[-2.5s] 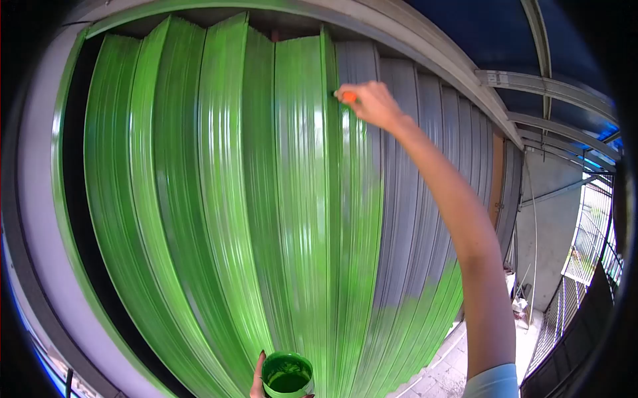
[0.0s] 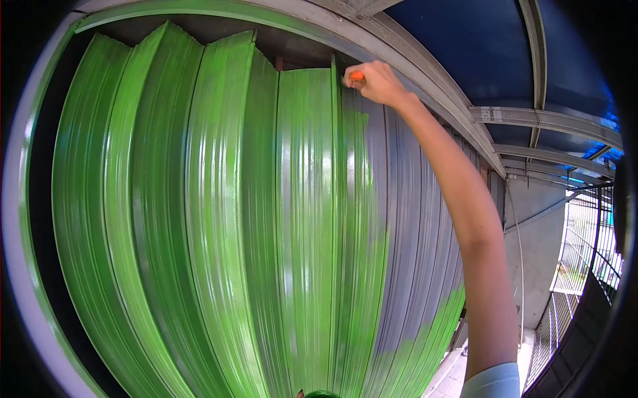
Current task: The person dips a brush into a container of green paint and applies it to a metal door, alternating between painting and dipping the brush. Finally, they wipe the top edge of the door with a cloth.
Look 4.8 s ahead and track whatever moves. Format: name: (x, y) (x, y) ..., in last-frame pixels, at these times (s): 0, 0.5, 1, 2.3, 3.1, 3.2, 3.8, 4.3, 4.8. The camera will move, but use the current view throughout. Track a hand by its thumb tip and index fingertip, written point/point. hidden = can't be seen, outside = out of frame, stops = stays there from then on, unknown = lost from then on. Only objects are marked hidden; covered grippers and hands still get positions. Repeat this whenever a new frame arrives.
paintbrush with orange-tipped handle: hidden hidden (360, 81) (375, 185) (359, 202) (362, 245) (388, 164) (390, 252) (384, 249)
green paint container: hidden hidden (325, 397) outside outside outside outside outside outside

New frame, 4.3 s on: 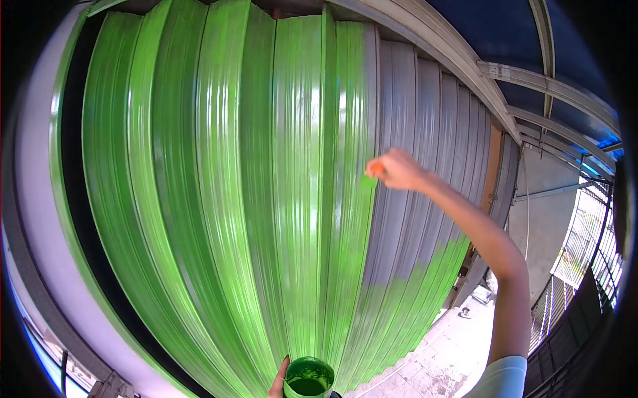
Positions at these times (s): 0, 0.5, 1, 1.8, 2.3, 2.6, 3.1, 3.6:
paintbrush with orange-tipped handle: (373, 172) (368, 169) (334, 376) outside outside outside outside (289, 375)
green paint container: (308, 379) (291, 389) outside outside outside outside outside outside
left hand: outside/(285, 360) outside/(265, 369) outside/(226, 377) outside outside outside outside/(230, 396) outside/(223, 382)
right hand: (384, 175)/(378, 178) (375, 180)/(370, 180) (357, 387)/(363, 379) outside outside outside outside (308, 360)/(304, 352)

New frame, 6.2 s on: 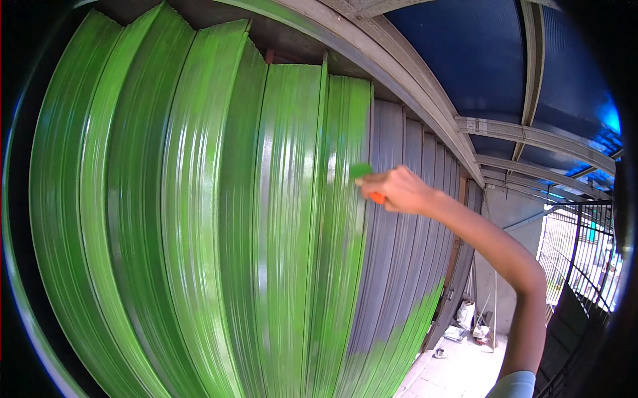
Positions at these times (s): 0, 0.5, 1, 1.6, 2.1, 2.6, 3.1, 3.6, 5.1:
paintbrush with orange-tipped handle: hidden hidden (349, 90) (365, 176) (377, 122) (382, 107) (378, 131) (383, 107) (376, 179)

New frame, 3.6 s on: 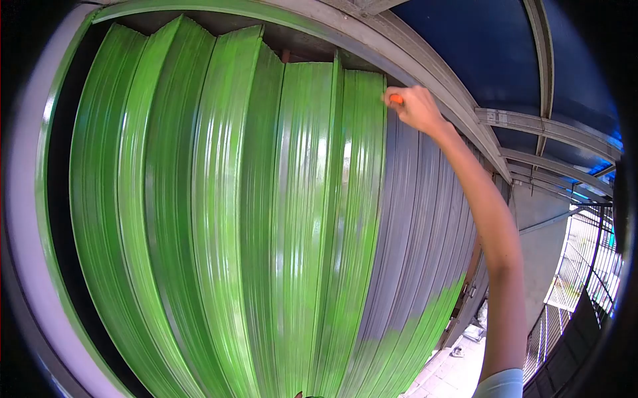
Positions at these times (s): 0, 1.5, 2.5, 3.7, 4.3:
paintbrush with orange-tipped handle: (390, 99) (384, 166) (379, 148) (396, 202) (394, 208)
right hand: (398, 109)/(390, 106) (392, 170)/(387, 171) (393, 160)/(381, 157) (405, 209)/(397, 211) (404, 212)/(394, 213)

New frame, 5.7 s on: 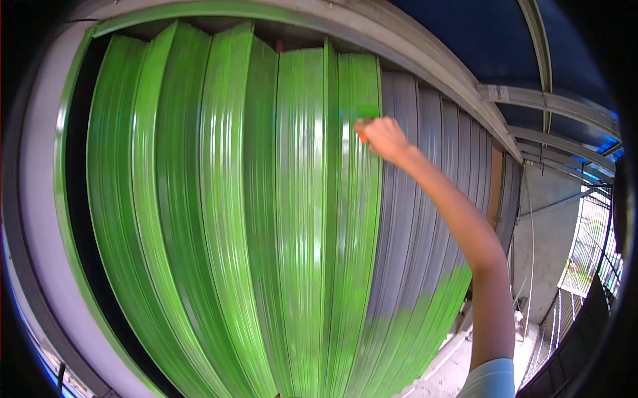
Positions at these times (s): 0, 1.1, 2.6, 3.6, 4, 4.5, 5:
paintbrush with orange-tipped handle: (365, 123) (366, 193) (353, 149) (376, 181) (372, 232) (370, 326) outside
left hand: outside/(275, 396) outside outside outside outside outside outside
right hand: (373, 134)/(359, 128) (367, 210)/(362, 208) (364, 159)/(351, 152) (376, 181)/(375, 169) (370, 237)/(368, 225) (369, 327)/(366, 322) outside

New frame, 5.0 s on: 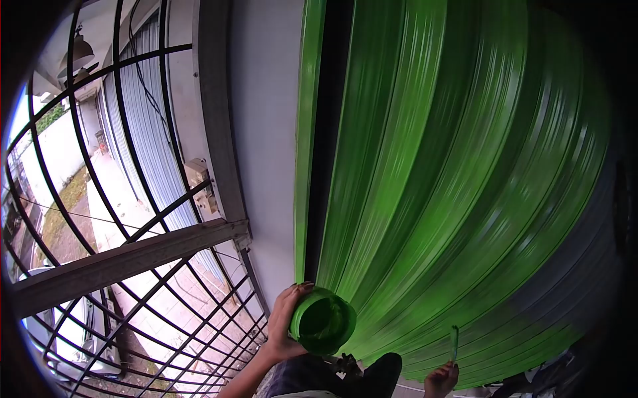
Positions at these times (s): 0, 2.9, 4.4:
paintbrush with orange-tipped handle: (453, 362) (446, 374) (374, 326)
green paint container: (322, 321) (351, 318) (356, 364)
left hand: (327, 336)/(298, 287) (345, 351)/(338, 314) (336, 386)/(365, 336)
right hand: (455, 364)/(452, 363) (454, 381)/(451, 373) (387, 350)/(384, 337)

